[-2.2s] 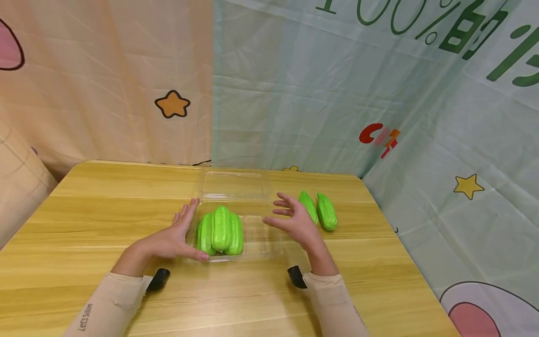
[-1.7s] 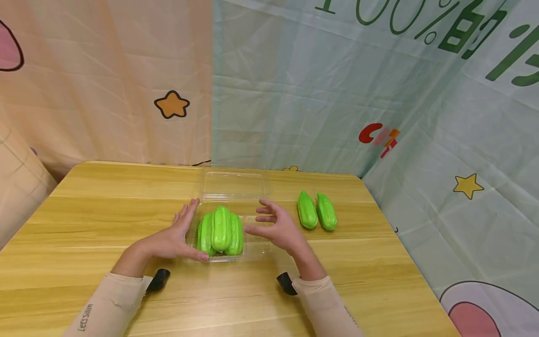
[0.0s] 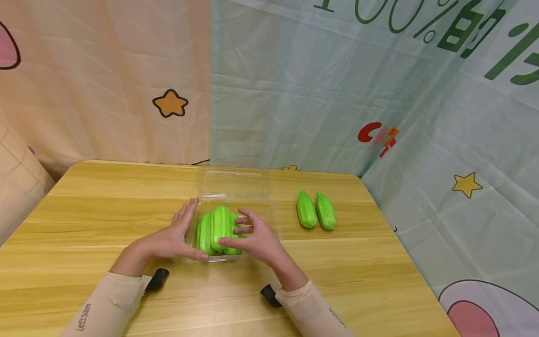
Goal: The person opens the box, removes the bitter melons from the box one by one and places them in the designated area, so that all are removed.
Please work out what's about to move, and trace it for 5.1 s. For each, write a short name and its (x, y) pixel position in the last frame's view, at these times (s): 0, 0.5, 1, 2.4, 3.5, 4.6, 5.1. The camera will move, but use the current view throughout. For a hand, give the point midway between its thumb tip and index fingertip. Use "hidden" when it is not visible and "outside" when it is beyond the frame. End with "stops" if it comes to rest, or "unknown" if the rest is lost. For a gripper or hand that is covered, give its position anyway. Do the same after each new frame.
green bitter melon: (220, 228) (219, 227) (222, 228) (222, 220) (245, 203) (277, 194) (289, 192)
right hand: (226, 225) (219, 227) (218, 227) (220, 225) (245, 208) (280, 198) (292, 196)

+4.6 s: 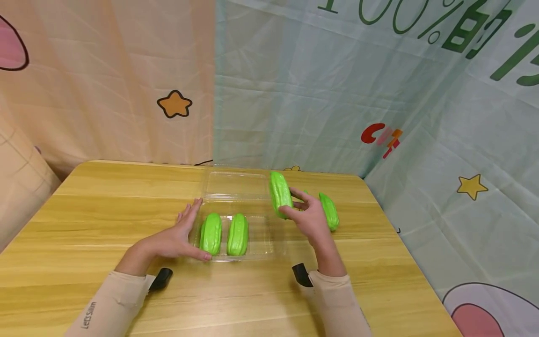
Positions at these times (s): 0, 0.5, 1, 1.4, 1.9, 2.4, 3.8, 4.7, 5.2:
green bitter melon: (280, 195) (292, 193) (309, 193) (314, 194) (327, 196) (339, 199) (343, 216) stops
right hand: (283, 199) (295, 197) (312, 195) (318, 196) (331, 197) (344, 202) (349, 219) (350, 215) (354, 207)

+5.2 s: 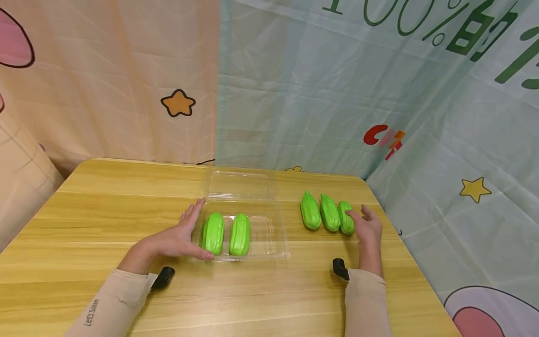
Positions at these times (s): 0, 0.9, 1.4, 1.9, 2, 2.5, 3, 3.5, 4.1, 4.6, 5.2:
right hand: (356, 208) (330, 192) (315, 192) (297, 197) (294, 198) (281, 202) (268, 208) (256, 214) (246, 224) (240, 229) (235, 235)

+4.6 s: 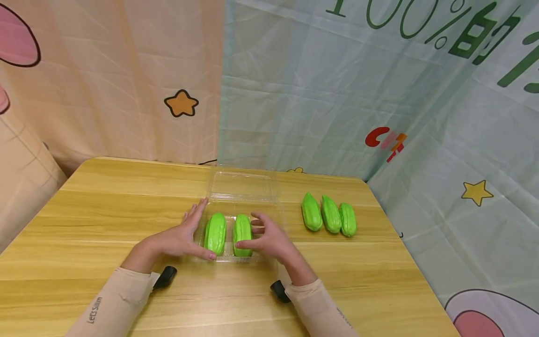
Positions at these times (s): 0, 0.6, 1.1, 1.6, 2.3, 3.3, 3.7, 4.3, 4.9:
green bitter melon: (243, 235) (241, 236) (241, 236) (243, 234) (247, 230) (266, 220) (276, 217) (298, 210) (324, 205)
right hand: (241, 229) (237, 235) (236, 236) (238, 233) (243, 227) (265, 217) (276, 214) (299, 208) (324, 203)

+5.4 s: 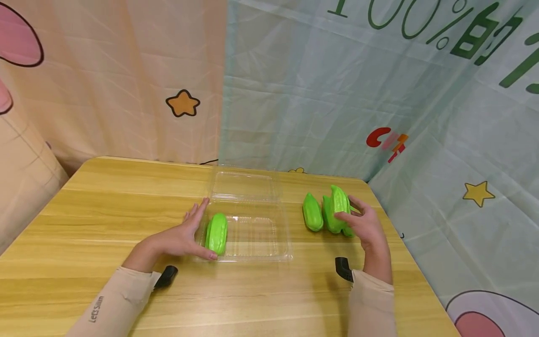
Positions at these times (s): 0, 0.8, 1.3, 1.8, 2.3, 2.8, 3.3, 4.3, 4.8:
green bitter melon: (340, 206) (364, 216) (367, 226) (359, 227) stops
right hand: (343, 205) (368, 216) (372, 226) (368, 226) (370, 215) (362, 200) (342, 193) (294, 198) (259, 211)

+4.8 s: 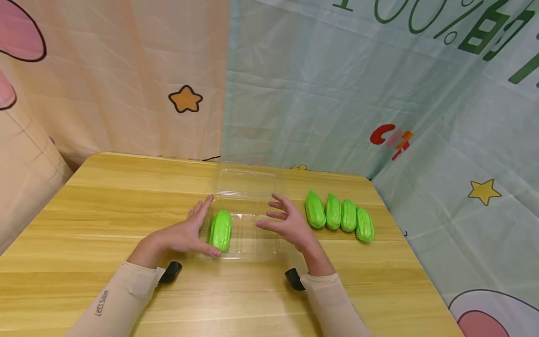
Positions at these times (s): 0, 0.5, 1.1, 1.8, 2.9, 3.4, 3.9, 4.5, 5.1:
green bitter melon: (221, 231) (221, 231) (221, 231) (221, 231) (221, 232) (225, 230) (233, 222) (250, 212) (270, 213)
right hand: (262, 208) (242, 221) (234, 224) (222, 227) (217, 230) (221, 228) (230, 220) (248, 211) (269, 212)

